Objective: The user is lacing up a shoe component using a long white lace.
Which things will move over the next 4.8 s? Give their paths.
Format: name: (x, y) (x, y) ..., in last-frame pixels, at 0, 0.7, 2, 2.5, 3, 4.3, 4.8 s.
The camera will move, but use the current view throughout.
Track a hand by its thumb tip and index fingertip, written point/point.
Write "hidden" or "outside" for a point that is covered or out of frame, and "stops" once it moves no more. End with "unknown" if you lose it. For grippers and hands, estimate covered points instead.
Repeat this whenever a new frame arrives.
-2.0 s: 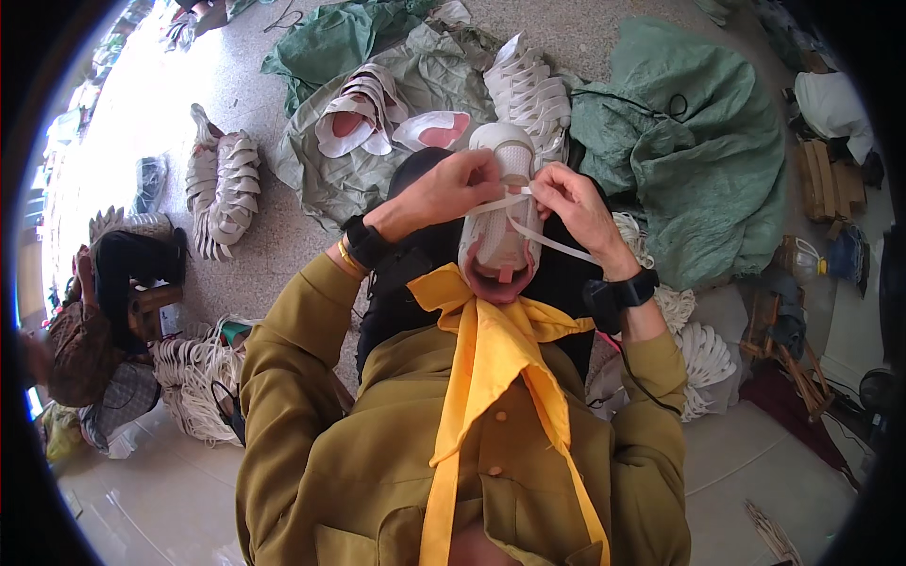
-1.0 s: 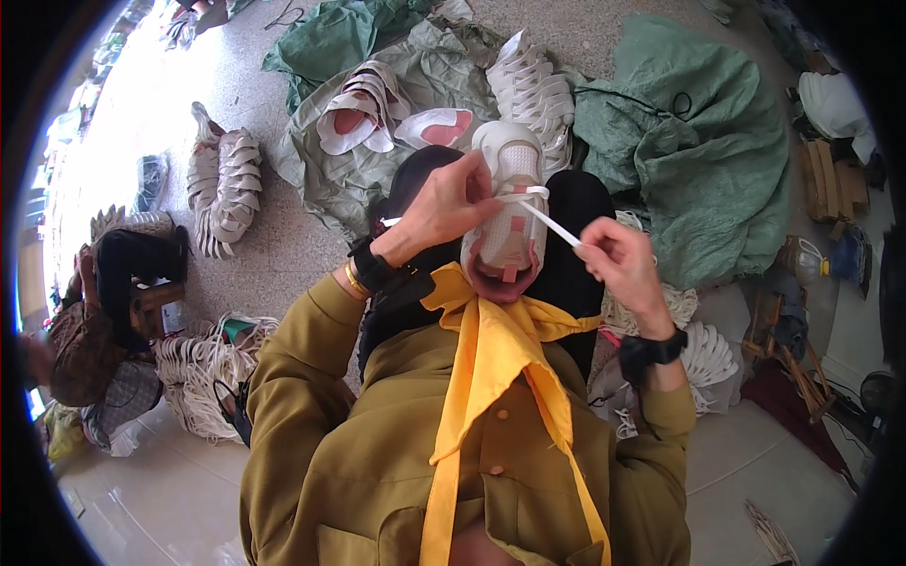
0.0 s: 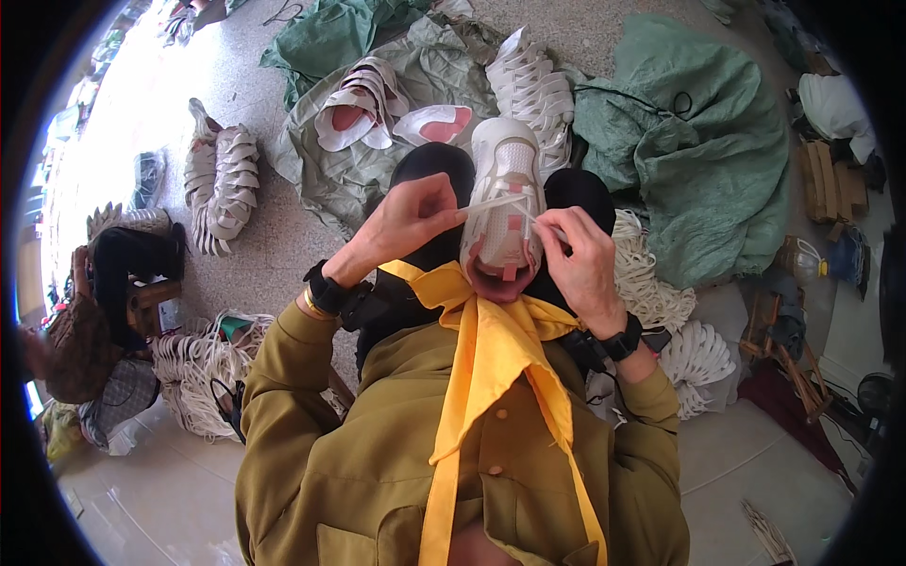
left hand: (462, 215)/(444, 215) (390, 217)/(382, 212) (206, 201)/(201, 201) (299, 195)/(299, 195) (368, 184)/(370, 185) (475, 217)/(468, 213) (478, 189)/(471, 189)
right hand: (542, 225)/(548, 222) (678, 258)/(679, 252) (741, 302)/(741, 300) (712, 262)/(706, 252) (561, 221)/(550, 210) (543, 201)/(551, 201) (536, 214)/(547, 209)

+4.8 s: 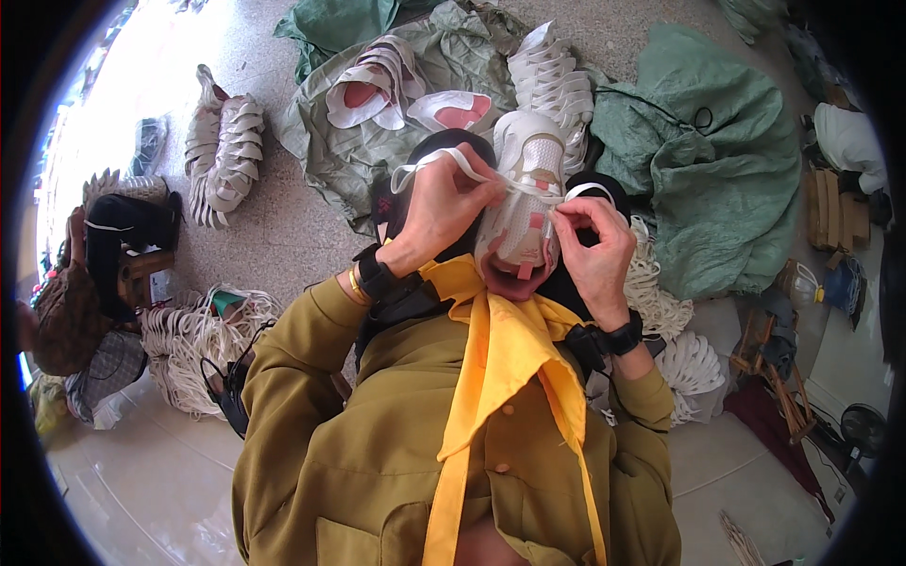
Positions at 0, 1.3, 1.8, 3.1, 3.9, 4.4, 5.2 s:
long white shoelace: (528, 191) (533, 189) (534, 183) (458, 161) (565, 226) (531, 194) (536, 194)
left hand: (497, 182)/(490, 181) (514, 191)/(494, 185) (514, 212)/(511, 185) (509, 195)/(509, 186) (551, 223)/(552, 216) (359, 140)/(362, 151) (504, 190)/(501, 179)
right hand: (555, 213)/(566, 210) (565, 221)/(563, 201) (557, 223)/(551, 192) (525, 197)/(526, 189) (599, 238)/(596, 241) (694, 286)/(689, 293) (594, 236)/(587, 218)

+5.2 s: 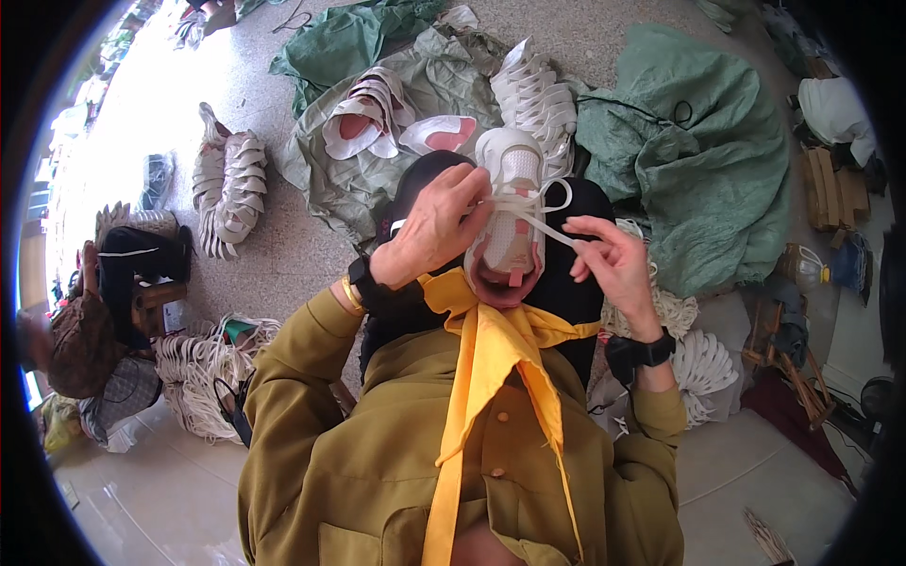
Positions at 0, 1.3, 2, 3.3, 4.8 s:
left hand: (486, 204)/(481, 194) (497, 226)/(489, 215) (417, 213)/(404, 201) (472, 227)/(467, 213) (228, 200)/(222, 202)
right hand: (578, 240)/(570, 223) (542, 212)/(543, 198) (565, 214)/(566, 206) (558, 249)/(561, 235) (715, 286)/(713, 278)

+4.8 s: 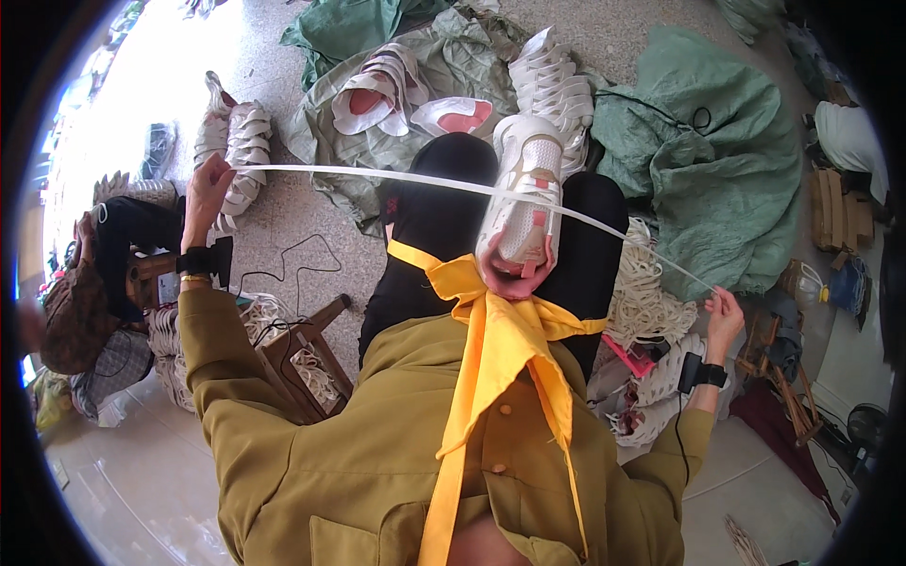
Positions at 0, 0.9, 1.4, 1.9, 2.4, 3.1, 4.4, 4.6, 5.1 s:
left hand: (231, 171)/(224, 173) (250, 119)/(246, 120) (359, 257)/(354, 255) (391, 253)/(383, 249) (471, 225)/(462, 218) (488, 203)/(482, 196) (516, 205)/(510, 198) (511, 202)/(493, 188) (512, 207)/(502, 198)
right hand: (718, 293)/(716, 286) (746, 301)/(752, 295) (643, 310)/(641, 309) (649, 280)/(643, 273) (574, 227)/(567, 219) (571, 215)/(573, 212) (566, 213)/(571, 210) (568, 212)/(578, 216) (551, 228)/(566, 212)

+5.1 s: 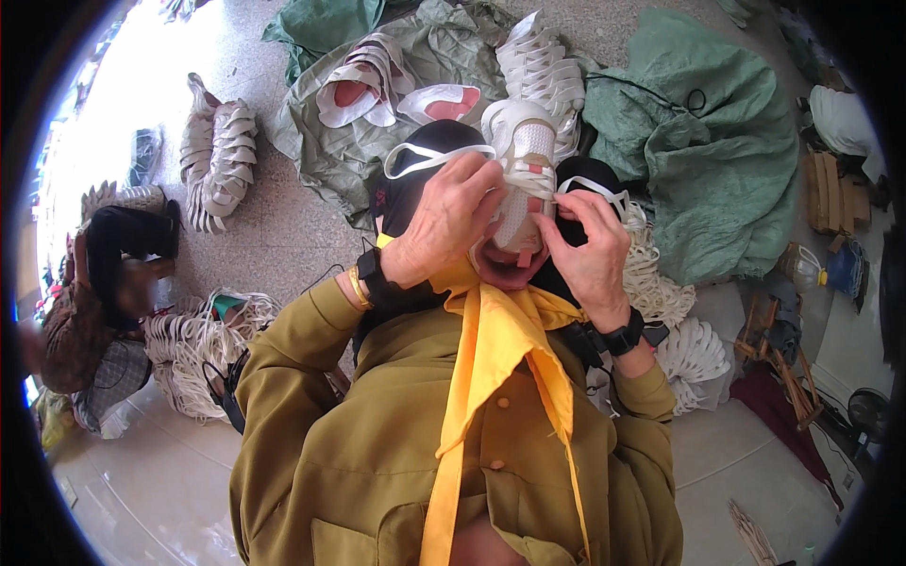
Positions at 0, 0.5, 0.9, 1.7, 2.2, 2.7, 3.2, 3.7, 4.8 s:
long white shoelace: (525, 181) (526, 180) (524, 178) (517, 172) (546, 199) (536, 200) (526, 198) stops
left hand: (503, 195)/(493, 185) (498, 206)/(497, 190) (495, 201)/(493, 186) (493, 195)/(494, 186) (526, 200)/(533, 184) (514, 211)/(514, 203) (490, 217)/(486, 214) (263, 200)/(253, 201) (499, 192)/(496, 195)
right hand: (545, 215)/(560, 198) (555, 217)/(554, 200) (555, 208)/(555, 196) (509, 204)/(513, 193) (570, 216)/(571, 220) (578, 230)/(571, 242) (631, 223)/(627, 240) (698, 264)/(694, 278) (562, 227)/(561, 225)

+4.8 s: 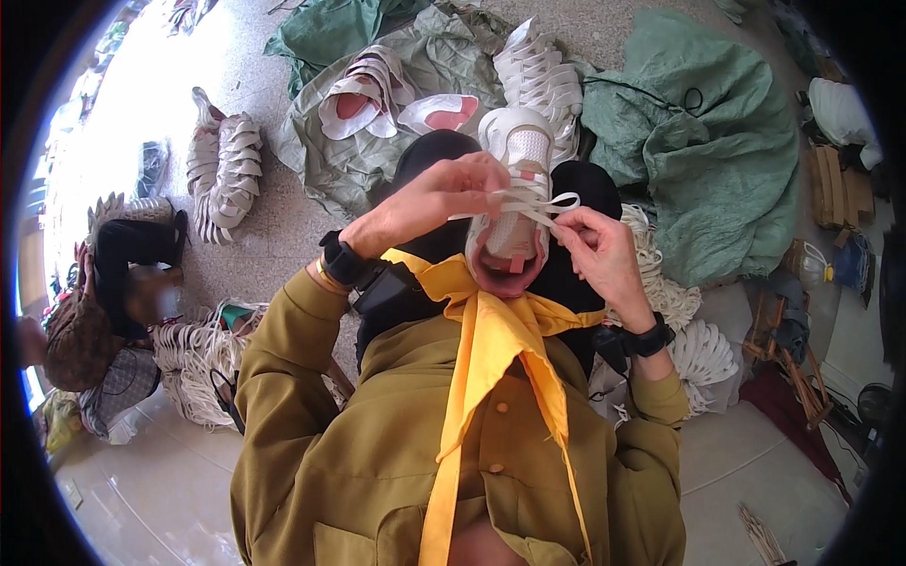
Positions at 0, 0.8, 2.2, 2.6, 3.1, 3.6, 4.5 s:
left hand: (493, 199)/(490, 202) (494, 224)/(485, 212) (377, 227)/(366, 218) (473, 228)/(469, 213) (499, 222)/(488, 204) (484, 205)/(485, 199) (492, 228)/(483, 209)
right hand: (559, 232)/(558, 230) (576, 209)/(575, 192) (535, 228)/(549, 196) (536, 233)/(549, 215) (533, 203)/(542, 200) (542, 236)/(552, 226) (552, 233)/(566, 222)

